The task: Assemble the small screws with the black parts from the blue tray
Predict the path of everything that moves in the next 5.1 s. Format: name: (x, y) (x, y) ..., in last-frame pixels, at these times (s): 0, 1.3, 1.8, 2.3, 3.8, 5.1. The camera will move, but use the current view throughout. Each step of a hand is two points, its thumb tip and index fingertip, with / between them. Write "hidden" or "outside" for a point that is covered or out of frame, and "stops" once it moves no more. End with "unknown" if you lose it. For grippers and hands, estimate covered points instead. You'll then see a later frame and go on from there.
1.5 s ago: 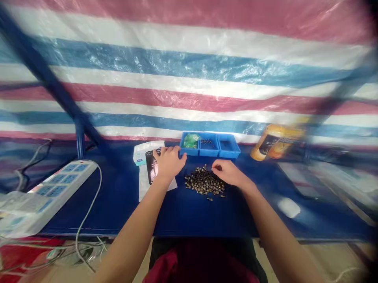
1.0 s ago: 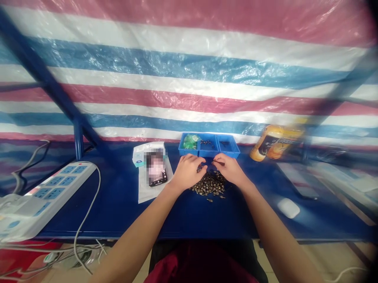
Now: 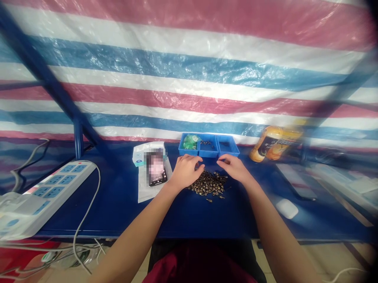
small dark screw: (217, 162) (215, 161) (212, 162) (208, 163) (210, 161) hidden
left hand: (203, 165)/(204, 163) (203, 165)/(202, 163) (210, 168)/(210, 165) (207, 166)/(207, 166) (206, 164)/(207, 163) (206, 176)/(207, 177)
right hand: (218, 162)/(219, 162) (216, 157)/(216, 164) (213, 157)/(217, 169) (209, 160)/(210, 167) (211, 158)/(213, 165) (215, 170)/(215, 173)

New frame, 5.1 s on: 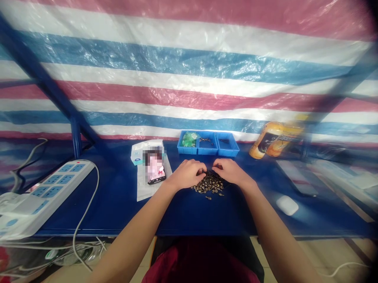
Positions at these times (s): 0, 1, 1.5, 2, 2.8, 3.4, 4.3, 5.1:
small dark screw: hidden (213, 167) (210, 160) (204, 162) (205, 159) (212, 156) hidden hidden
left hand: (205, 174)/(206, 175) (205, 169)/(206, 169) (204, 167)/(206, 167) (203, 164)/(206, 162) (205, 160)/(205, 161) (201, 157)/(201, 161) stops
right hand: (214, 168)/(215, 171) (215, 168)/(215, 169) (213, 160)/(209, 160) (204, 164)/(204, 163) (207, 161)/(204, 157) (213, 153)/(213, 150) (210, 172)/(205, 170) (209, 170)/(207, 172)

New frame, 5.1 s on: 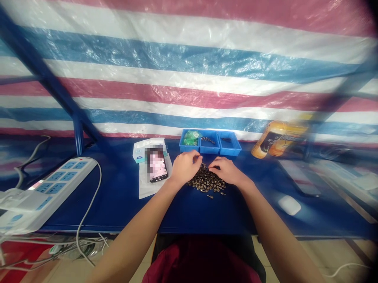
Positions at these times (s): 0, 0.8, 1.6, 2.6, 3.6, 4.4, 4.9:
small dark screw: hidden (210, 167) (213, 157) (209, 161) hidden hidden hidden
left hand: (201, 157)/(201, 158) (201, 158)/(200, 159) (189, 150)/(186, 149) (210, 163)/(210, 165) (204, 160)/(205, 159) (205, 162)/(206, 161) (206, 163)/(207, 162)
right hand: (211, 168)/(208, 171) (212, 167)/(209, 170) (217, 158)/(211, 157) (211, 155)/(213, 163) (211, 166)/(211, 163) (216, 168)/(212, 170) (218, 167)/(213, 168)

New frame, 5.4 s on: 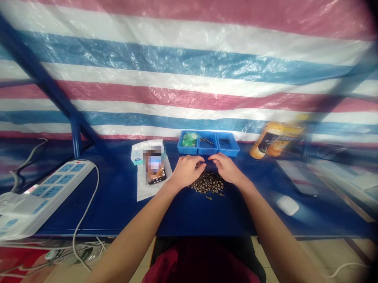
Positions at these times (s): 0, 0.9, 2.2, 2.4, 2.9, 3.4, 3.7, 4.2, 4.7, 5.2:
small dark screw: (209, 160) (217, 154) hidden hidden hidden hidden hidden hidden hidden hidden
small dark screw: hidden hidden hidden hidden (211, 165) (207, 163) (206, 161) (220, 152) hidden hidden
right hand: (215, 161)/(208, 160) (216, 155)/(217, 155) (209, 167)/(209, 170) (214, 167)/(209, 170) (213, 165)/(210, 167) (208, 163)/(207, 161) (208, 160)/(209, 168) (219, 150)/(224, 151) (211, 168)/(204, 167) (213, 166)/(209, 168)

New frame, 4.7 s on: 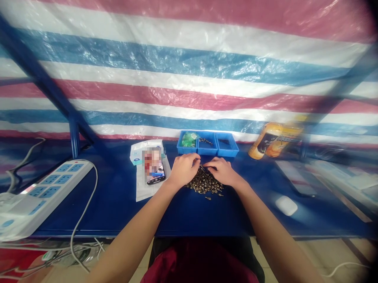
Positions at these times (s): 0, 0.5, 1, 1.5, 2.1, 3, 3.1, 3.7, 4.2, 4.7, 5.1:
right hand: (211, 168)/(203, 167) (212, 166)/(208, 168) (210, 163)/(212, 163) unknown

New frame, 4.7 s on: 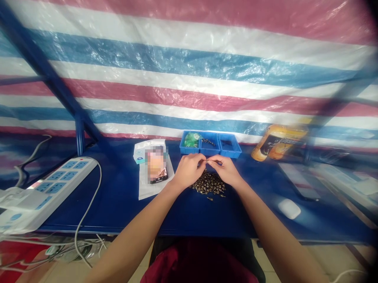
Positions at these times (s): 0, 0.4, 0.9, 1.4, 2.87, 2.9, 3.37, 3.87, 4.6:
left hand: (205, 162)/(207, 163) (204, 162)/(208, 162) (204, 161)/(205, 162) (205, 159)/(203, 163) (199, 165)/(203, 166) (199, 164)/(202, 166) (203, 172)/(191, 175) (200, 181)/(189, 181) (198, 173)/(192, 178)
right hand: (209, 162)/(206, 162) (209, 161)/(207, 163) (209, 160)/(209, 165) (211, 157)/(211, 159) (207, 167)/(208, 173) (208, 167)/(210, 173) (211, 181)/(214, 180) (215, 163)/(215, 167) unknown

